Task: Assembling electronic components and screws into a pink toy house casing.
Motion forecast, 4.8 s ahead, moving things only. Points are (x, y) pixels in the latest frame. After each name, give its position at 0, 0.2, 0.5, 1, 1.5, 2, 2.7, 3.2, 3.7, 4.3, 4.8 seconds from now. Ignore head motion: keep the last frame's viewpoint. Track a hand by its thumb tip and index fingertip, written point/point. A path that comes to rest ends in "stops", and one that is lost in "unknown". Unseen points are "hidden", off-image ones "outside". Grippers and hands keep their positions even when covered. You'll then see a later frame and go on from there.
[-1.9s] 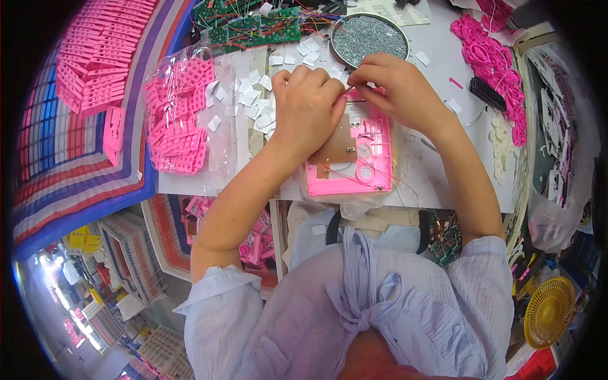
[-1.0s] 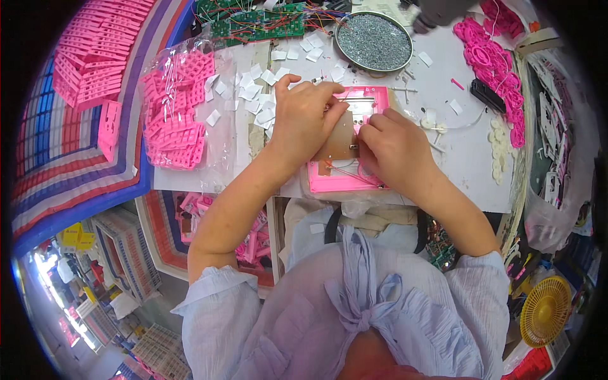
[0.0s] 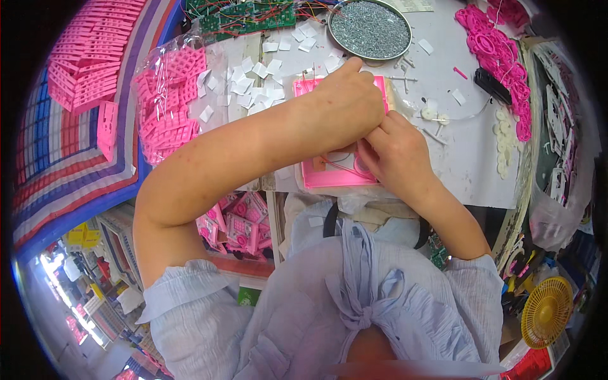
left hand: (355, 119)/(352, 118) (348, 117)/(345, 112) (345, 98)/(340, 91) (350, 96)/(344, 93) (350, 100)/(345, 96) (353, 97)/(349, 92) (279, 42)/(273, 38) (237, 26)/(217, 34) (234, 30)/(202, 30) (312, 91)/(310, 86) (307, 96)/(307, 88)
right hand: (362, 143)/(365, 135) (362, 139)/(364, 132) (365, 127)/(364, 119) (366, 113)/(364, 105) (377, 133)/(363, 122) (367, 129)/(358, 115) (383, 131)/(363, 120) (432, 156)/(423, 143) (416, 166)/(408, 154) (376, 117)/(367, 101) (335, 139)/(337, 133)

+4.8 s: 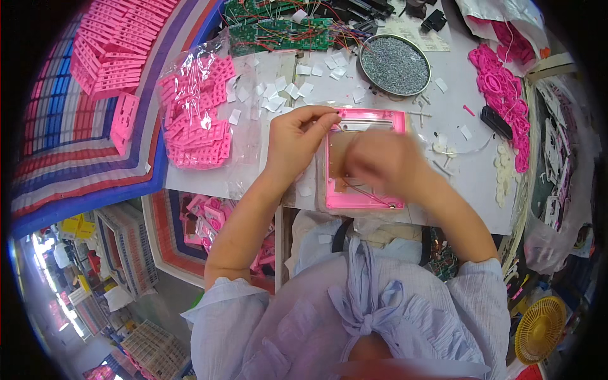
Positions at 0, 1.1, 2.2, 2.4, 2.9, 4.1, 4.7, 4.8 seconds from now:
black plastic module: hidden hidden (424, 142) (376, 167) (368, 140) (357, 150) (351, 156) (350, 157)
left hand: (335, 122)/(335, 115) (350, 137)/(350, 129) (340, 134)/(337, 127) (341, 133)/(340, 127) (341, 131)/(339, 124) (342, 152)/(346, 142) (349, 144)/(345, 139) (349, 144)/(345, 137)
right hand: (357, 164)/(359, 159) (370, 146)/(351, 123) (417, 136)/(404, 106) (370, 156)/(371, 139) (387, 152)/(376, 122) (375, 167)/(362, 143) (376, 172)/(367, 148) (374, 172)/(367, 148)

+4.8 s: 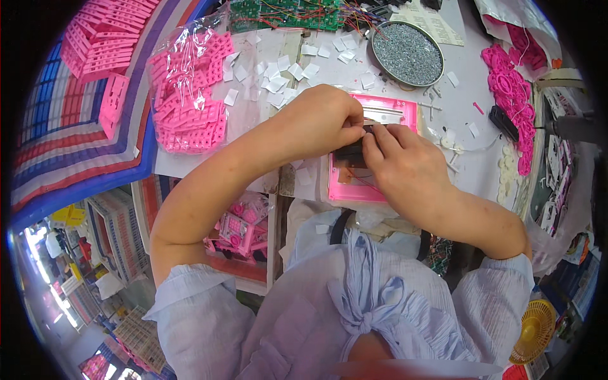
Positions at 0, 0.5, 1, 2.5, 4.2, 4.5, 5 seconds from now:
black plastic module: (357, 146) (358, 146) (365, 141) (374, 140) (373, 113) stops
grey electric screwdriver: (576, 128) (576, 128) hidden (537, 181) (541, 34) stops
left hand: (357, 133)/(352, 125) (356, 132)/(351, 123) (355, 132)/(351, 122) (379, 166)/(378, 151) (359, 155)/(340, 107) (363, 156)/(356, 112) (361, 126)/(359, 100)
right hand: (382, 165)/(377, 139) (377, 165)/(378, 145) (424, 149)/(419, 108) (471, 193)/(481, 116) (396, 107)/(391, 102) (393, 113)/(396, 93) (446, 110)/(461, 74)

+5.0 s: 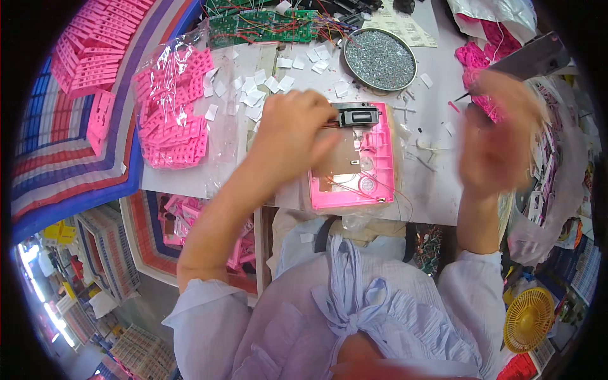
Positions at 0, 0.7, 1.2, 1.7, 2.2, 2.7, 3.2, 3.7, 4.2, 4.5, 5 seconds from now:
pink casing with brown circuit board: (351, 157) (351, 157) (351, 157) (352, 156) (350, 163) (215, 243) hidden hidden hidden hidden hidden
black plastic module: (348, 116) (364, 112) (364, 112) (360, 114) (362, 115) (204, 218) hidden hidden hidden hidden hidden
grey electric screwdriver: (527, 61) (493, 34) (546, 148) (521, 113) (455, 66) (518, 19) stops
small pink plastic knob: hidden hidden hidden hidden hidden (480, 78) (446, 129) (357, 152) (365, 163) stops
left hand: (338, 133)/(336, 107) (384, 65)/(379, 63) (376, 143)/(381, 138) (364, 131)/(360, 104) (356, 129)/(358, 97) (202, 229)/(199, 193) (345, 189)/(343, 166) (360, 173)/(354, 155) (345, 202)/(355, 170) (341, 199)/(353, 167) (113, 68)/(98, 86)
right hand: (421, 111)/(433, 74) (431, 29)/(434, 10) (492, 128)/(497, 88) (441, 92)/(448, 66) (361, 81)/(374, 57) (475, 85)/(472, 61) (457, 133)/(450, 110) (373, 148)/(378, 137) (366, 157)/(372, 149) (375, 155)/(377, 142) (467, 169)/(467, 159)

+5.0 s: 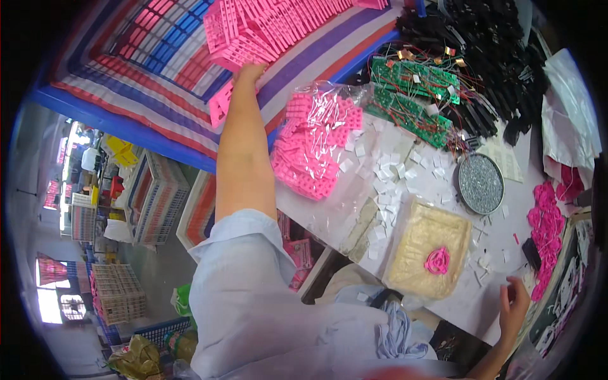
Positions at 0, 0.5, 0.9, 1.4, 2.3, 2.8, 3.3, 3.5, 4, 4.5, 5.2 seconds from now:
pink casing with keypad holes: (221, 103) (224, 93) (393, 183) (438, 251) (465, 254) (443, 250) (439, 251) (439, 252) (445, 256) (439, 238) (445, 228)
Hello Kitty printed panel: hidden hidden hidden hidden (480, 293) (431, 249) (424, 251) (426, 255) (432, 264) (429, 243) (436, 233)
left hand: (261, 66)/(239, 70) (231, 95)/(199, 97) (355, 218)/(364, 182) (411, 254)/(418, 234) (440, 259)/(447, 242) (417, 257)/(404, 202) (404, 268)/(392, 210) (405, 269)/(396, 213) (410, 239)/(406, 209) (403, 180)/(420, 185) (402, 219)/(410, 227)
right hand: (504, 290)/(508, 282) (501, 281)/(504, 272) (443, 273)/(478, 218) (486, 278)/(486, 263) (517, 293)/(523, 272) (449, 274)/(465, 239) (446, 275)/(463, 243) (446, 277)/(464, 244) (447, 285)/(464, 235) (441, 293)/(451, 250) (450, 273)/(456, 238)

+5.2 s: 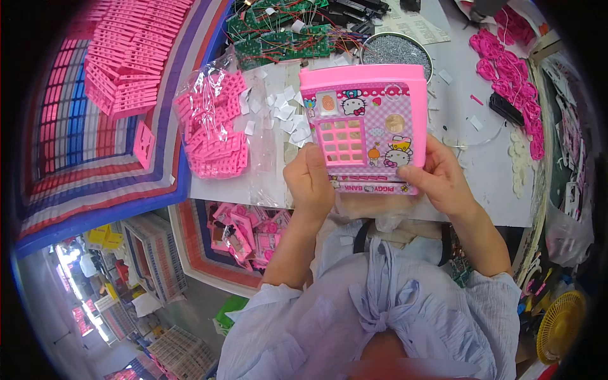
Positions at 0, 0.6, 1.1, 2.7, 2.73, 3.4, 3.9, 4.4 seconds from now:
grey electric screwdriver: (486, 8) (486, 8) (486, 8) (486, 8) (486, 8) hidden hidden (522, 46)
pink casing with keypad holes: (365, 128) (392, 144) (374, 160) (372, 156) stops
small white plastic piece: hidden hidden hidden (393, 203) (394, 201) (393, 180) (392, 166) (392, 166)
left hand: (313, 146)/(334, 148) (328, 160)/(333, 143) (337, 206)/(349, 192) (388, 209)/(386, 209) (388, 209)/(386, 209) (378, 190)/(380, 171) (377, 138)/(375, 123) (389, 61)/(381, 62)
right hand: (402, 172)/(390, 131) (418, 138)/(407, 107) (417, 174)/(395, 130) (402, 204)/(397, 191) (402, 202)/(398, 189) (400, 160)/(399, 150) (445, 127)/(461, 110) (528, 32)/(523, 21)

